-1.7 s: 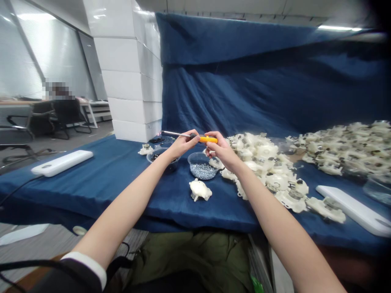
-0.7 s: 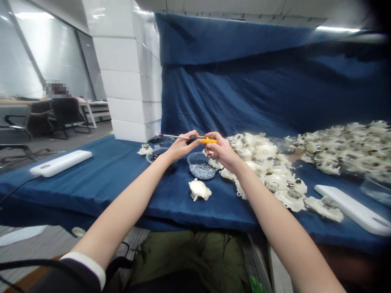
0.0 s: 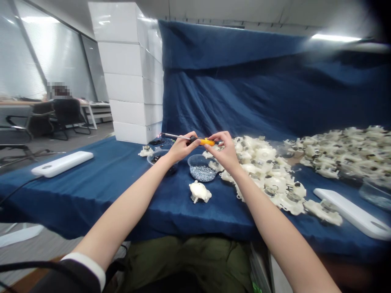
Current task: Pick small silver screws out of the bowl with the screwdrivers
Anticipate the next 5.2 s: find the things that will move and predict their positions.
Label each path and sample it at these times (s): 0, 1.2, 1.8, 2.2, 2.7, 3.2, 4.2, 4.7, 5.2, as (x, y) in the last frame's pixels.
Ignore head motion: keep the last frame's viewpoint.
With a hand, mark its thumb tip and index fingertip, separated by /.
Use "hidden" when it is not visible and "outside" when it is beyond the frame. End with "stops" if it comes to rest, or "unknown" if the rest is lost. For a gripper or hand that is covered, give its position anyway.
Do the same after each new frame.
screwdriver with yellow-orange and black handle: (191, 139) (191, 141) (190, 138) (187, 136) (186, 135) stops
left hand: (202, 141)/(196, 144) (204, 144)/(193, 148) (199, 136)/(194, 144) (196, 134)/(191, 142) (193, 132)/(188, 141) (190, 127)/(185, 138) (192, 129)/(187, 140) (194, 130)/(188, 141) (191, 126)/(187, 139)
right hand: (206, 145)/(209, 140) (206, 147)/(206, 148) (208, 142)/(209, 143) (212, 138)/(212, 141) (211, 140)/(210, 141) (210, 142)/(206, 137) (208, 143)/(207, 141) (208, 143)/(207, 144) (209, 143)/(205, 141)

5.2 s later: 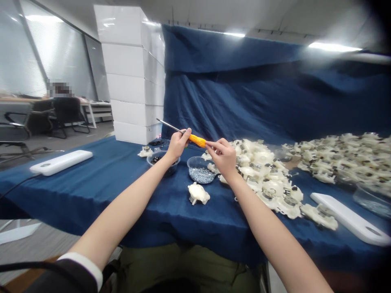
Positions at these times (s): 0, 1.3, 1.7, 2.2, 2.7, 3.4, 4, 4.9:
left hand: (191, 128)/(187, 141) (192, 127)/(189, 141) (191, 127)/(189, 141) (191, 127)/(189, 141) (190, 125)/(189, 141) (189, 126)/(188, 141) (196, 134)/(190, 144) (198, 137)/(192, 145)
right hand: (208, 145)/(205, 143) (208, 147)/(203, 141) (209, 145)/(206, 143) (209, 145)/(206, 143) (208, 145)/(206, 142) (208, 146)/(205, 144) (207, 148)/(207, 149) (206, 149)/(206, 151)

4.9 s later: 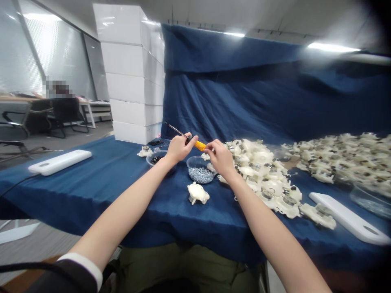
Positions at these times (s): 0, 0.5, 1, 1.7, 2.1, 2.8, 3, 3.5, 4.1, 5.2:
left hand: (198, 137)/(192, 145) (197, 135)/(192, 145) (196, 135)/(191, 144) (196, 136)/(191, 146) (196, 136)/(191, 145) (195, 132)/(188, 144) (193, 130)/(188, 143) (194, 131)/(190, 143) (197, 134)/(190, 146) (202, 144)/(192, 148)

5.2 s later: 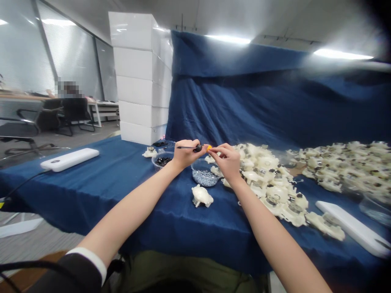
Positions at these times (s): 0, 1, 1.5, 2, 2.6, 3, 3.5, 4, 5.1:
left hand: (207, 147)/(197, 151) (204, 140)/(195, 148) stops
right hand: (210, 150)/(209, 150) (210, 151)/(210, 152) (209, 152)/(209, 154) (209, 152)/(211, 155) (209, 151)/(212, 154) (210, 152)/(213, 154) (210, 153)/(213, 156) (212, 149)/(215, 151) (207, 152)/(218, 157)

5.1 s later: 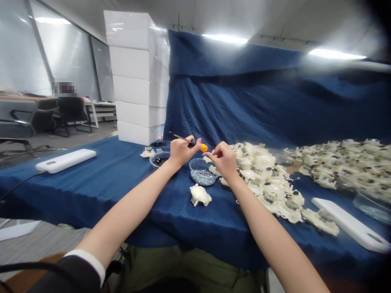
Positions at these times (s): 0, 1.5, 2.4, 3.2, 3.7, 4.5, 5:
screwdriver with yellow-orange and black handle: (192, 142) (190, 139) (186, 137) (178, 132) (180, 134) (184, 135) (185, 136)
left hand: (200, 139)/(192, 148) (196, 132)/(192, 145) (191, 128)/(189, 143) (181, 122)/(181, 138) (184, 125)/(184, 139) (190, 129)/(188, 144) (192, 130)/(189, 144)
right hand: (205, 152)/(216, 157) (204, 154)/(211, 146) (208, 150)/(208, 140) (210, 150)/(207, 140) (208, 151)/(205, 142) (208, 151)/(206, 139) (210, 151)/(207, 142)

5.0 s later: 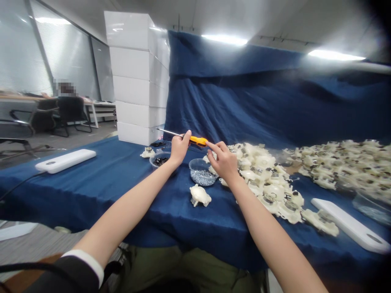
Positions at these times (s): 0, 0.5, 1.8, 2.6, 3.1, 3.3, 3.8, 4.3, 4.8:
screwdriver with yellow-orange and black handle: (185, 137) (187, 138) (189, 140) (188, 139) (191, 140) (193, 143) (191, 141) (200, 150) (210, 157)
left hand: (192, 130)/(189, 145) (192, 130)/(189, 144) (195, 134)/(193, 146) (193, 133)/(189, 146) (199, 138)/(193, 148) (201, 140)/(194, 149) (199, 136)/(191, 149) (208, 151)/(198, 158) (210, 163)/(208, 161)
right hand: (210, 151)/(206, 143) (210, 151)/(206, 145) (209, 150)/(206, 146) (209, 150)/(206, 147) (205, 155)/(205, 155) (205, 156)/(206, 157) (210, 149)/(209, 155) (210, 149)/(211, 151) (206, 150)/(205, 153)

